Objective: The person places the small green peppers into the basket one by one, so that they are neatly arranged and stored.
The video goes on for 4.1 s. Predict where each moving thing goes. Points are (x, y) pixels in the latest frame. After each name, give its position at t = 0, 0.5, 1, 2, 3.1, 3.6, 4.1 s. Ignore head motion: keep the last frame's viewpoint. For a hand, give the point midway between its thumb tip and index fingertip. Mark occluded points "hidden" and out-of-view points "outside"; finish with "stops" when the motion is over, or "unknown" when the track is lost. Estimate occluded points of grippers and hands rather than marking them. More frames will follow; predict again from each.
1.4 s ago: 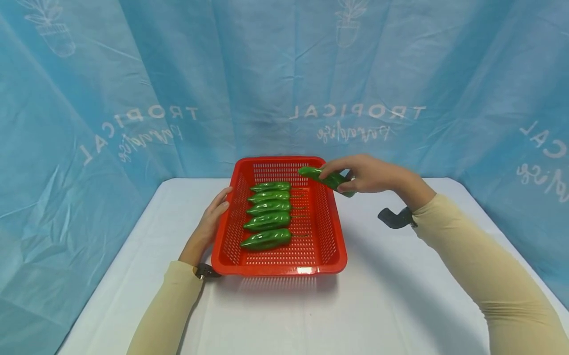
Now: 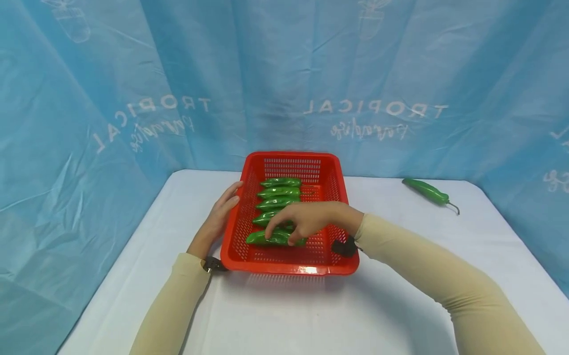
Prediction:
green pepper: (276, 239) (274, 252) (275, 257) stops
right hand: (279, 243) (275, 255) (278, 261) (278, 260) (334, 193) (386, 169) (418, 178)

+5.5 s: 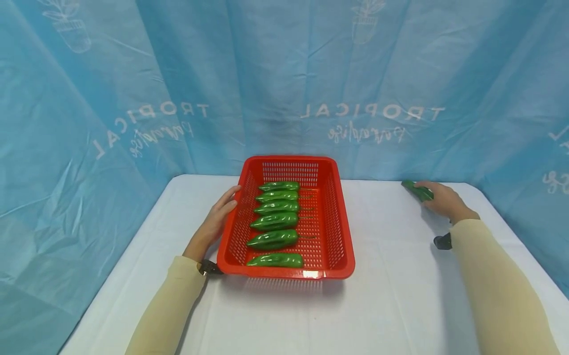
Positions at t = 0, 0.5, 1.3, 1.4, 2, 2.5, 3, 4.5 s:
green pepper: (422, 192) (420, 189) (407, 178) (405, 177) (369, 175) (304, 192) (270, 219) (271, 252)
right hand: (422, 195) (419, 189) (410, 175) (408, 174) (374, 174) (312, 193) (276, 222) (273, 249)

